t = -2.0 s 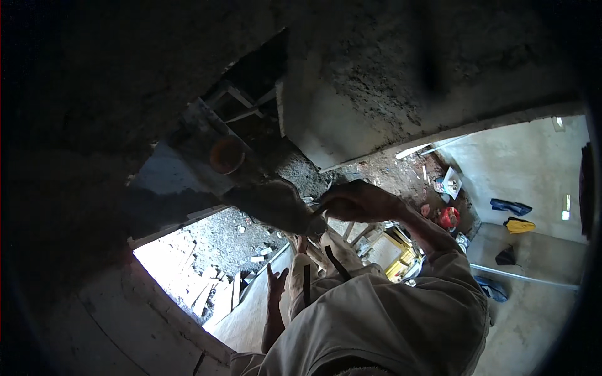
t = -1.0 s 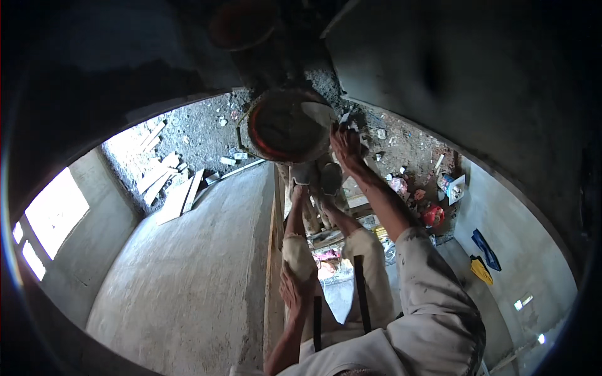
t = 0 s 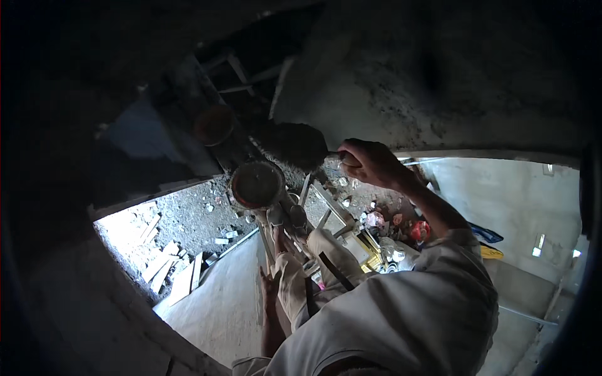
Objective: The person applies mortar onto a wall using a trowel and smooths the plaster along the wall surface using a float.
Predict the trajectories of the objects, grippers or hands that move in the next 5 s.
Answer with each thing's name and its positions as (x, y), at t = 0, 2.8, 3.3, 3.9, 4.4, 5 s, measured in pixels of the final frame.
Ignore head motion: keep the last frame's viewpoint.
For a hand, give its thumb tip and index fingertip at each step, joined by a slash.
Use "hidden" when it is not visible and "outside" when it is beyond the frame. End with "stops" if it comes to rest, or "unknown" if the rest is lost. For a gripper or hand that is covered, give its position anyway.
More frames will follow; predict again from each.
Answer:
pointed steel trowel with wooden handle: (303, 149) (390, 130) (282, 174) (263, 201) (310, 169) (441, 136)
right hand: (344, 165)/(341, 153) (409, 165)/(411, 156) (296, 185)/(296, 180) (274, 207)/(276, 203) (337, 179)/(344, 189) (454, 159)/(448, 162)

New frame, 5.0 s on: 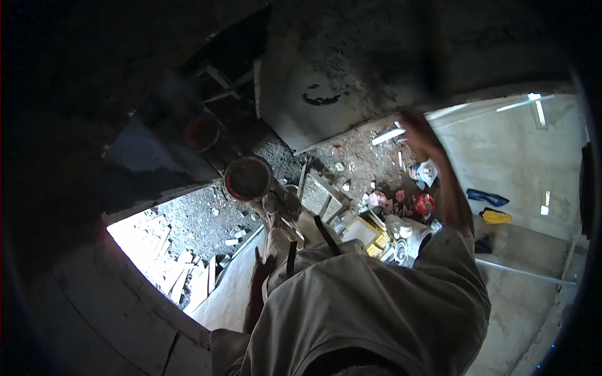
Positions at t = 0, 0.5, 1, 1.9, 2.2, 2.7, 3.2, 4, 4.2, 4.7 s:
pointed steel trowel with wooden handle: (388, 100) (379, 112) (423, 84) (360, 116) (434, 64) (260, 163) (257, 197) (265, 131) (235, 167) (391, 50)
left hand: (273, 255)/(255, 246) (262, 236)/(245, 225) (249, 238)/(232, 231) (250, 249)/(232, 244) (270, 260)/(250, 251) (295, 250)/(277, 248) (291, 250)/(275, 251) (280, 272)/(266, 267) (274, 277)/(257, 272) (279, 267)/(262, 259)
right hand: (404, 118)/(401, 122) (385, 126)/(389, 123) (444, 102)/(445, 96) (398, 144)/(388, 137) (442, 93)/(435, 86) (274, 169)/(270, 164) (272, 190)/(271, 189) (299, 142)/(297, 132) (291, 165)/(285, 154) (392, 58)/(392, 56)

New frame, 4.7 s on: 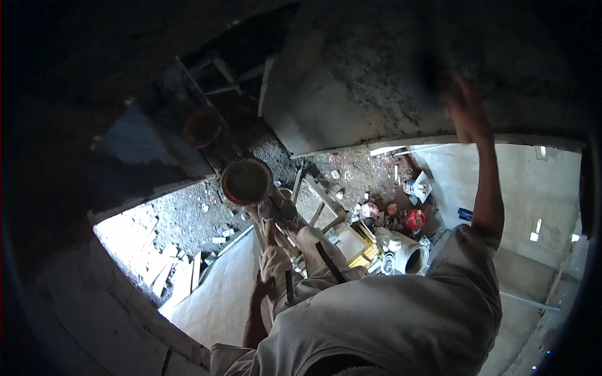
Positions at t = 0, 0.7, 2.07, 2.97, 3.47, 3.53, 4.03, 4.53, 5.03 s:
pointed steel trowel with wooden handle: (436, 77) (372, 80) (464, 42) (254, 173) (248, 183) (249, 178) (268, 124) (324, 76) (324, 89)
left hand: (274, 277)/(257, 266) (268, 274)/(251, 265) (262, 267)/(243, 260) (294, 261)/(277, 256) (292, 263)/(275, 258) (294, 265)/(276, 258) (273, 276)/(263, 265) (280, 270)/(265, 262) (278, 260)/(263, 251)
right hand: (436, 87)/(435, 83) (379, 98)/(383, 92) (447, 50)/(445, 44) (270, 183)/(269, 181) (274, 193)/(275, 187) (275, 192)/(276, 187) (320, 140)/(317, 129) (350, 86)/(351, 87) (344, 108)/(345, 101)

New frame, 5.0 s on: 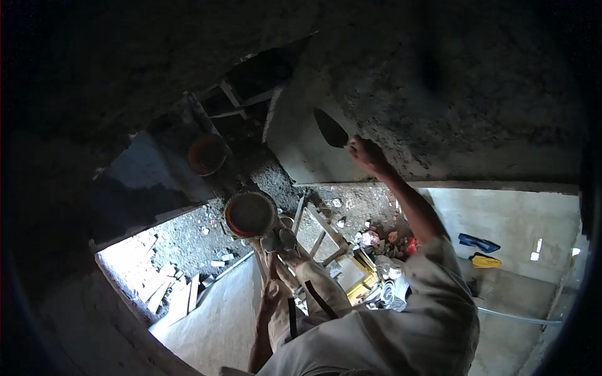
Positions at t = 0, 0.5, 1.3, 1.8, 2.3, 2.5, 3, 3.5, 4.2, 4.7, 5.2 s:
pointed steel trowel with wooden handle: (335, 133) (372, 89) (392, 159) (508, 113) (288, 230) (269, 228) stops
orange bucket of mortar: (250, 214) (250, 214) (250, 214) (250, 214) (250, 214) (250, 214) (250, 214) (250, 214) (254, 215) (253, 196) (250, 179)
left hand: (280, 294)/(264, 284) (274, 294)/(259, 285) (263, 298)/(244, 289) (261, 299)/(248, 282) (270, 312)/(253, 303) (266, 320)/(251, 313) (264, 284)/(250, 268) (239, 268)/(223, 266) (221, 225)/(219, 231) (230, 205)/(227, 217) (223, 181)/(223, 183)
right hand: (351, 148)/(353, 140) (384, 103)/(386, 101) (403, 176)/(400, 161) (503, 146)/(501, 129) (287, 236)/(291, 223) (290, 250)/(297, 230) (344, 298)/(338, 282) (323, 297)/(327, 283) (323, 289)/(336, 279) (315, 285)/(326, 277) (310, 293)/(316, 284)

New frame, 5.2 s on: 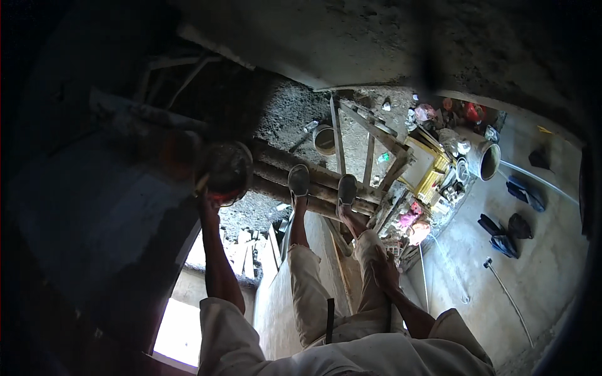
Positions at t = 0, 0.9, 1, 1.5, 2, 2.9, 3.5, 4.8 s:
rectangular plastering float: (390, 207) (390, 207) (390, 207) (390, 207) (382, 209) (440, 15) (189, 3) hidden
left hand: (203, 186)/(206, 186) (277, 289)/(278, 276) (232, 255)/(230, 226) (353, 106)/(343, 79) (379, 70)/(380, 46) (420, 178)/(424, 118) (205, 27)/(183, 24) unknown
right hand: (371, 261)/(377, 244) (379, 283)/(385, 262) (370, 275)/(378, 258) (377, 251)/(386, 242) (370, 219)/(378, 219) (398, 138)/(417, 122) (553, 115)/(566, 104) (554, 111)/(558, 94)

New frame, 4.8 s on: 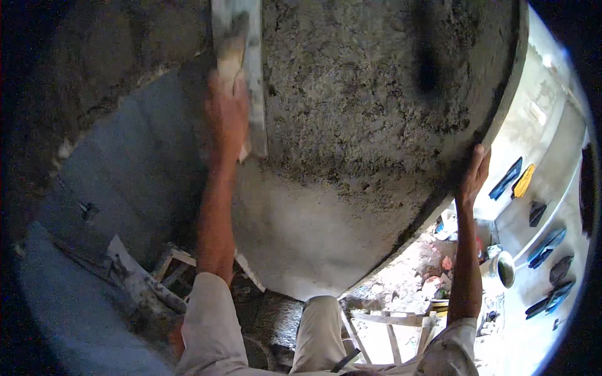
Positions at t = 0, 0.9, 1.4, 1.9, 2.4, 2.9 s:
rectangular plastering float: (238, 68) (267, 80) (279, 98) (280, 111) (324, 115) (356, 106)
left hand: (243, 84)/(222, 78) (273, 70)/(251, 60) (288, 93)/(264, 84) (307, 135)/(277, 127) (347, 152)/(327, 138) (379, 147)/(357, 132)

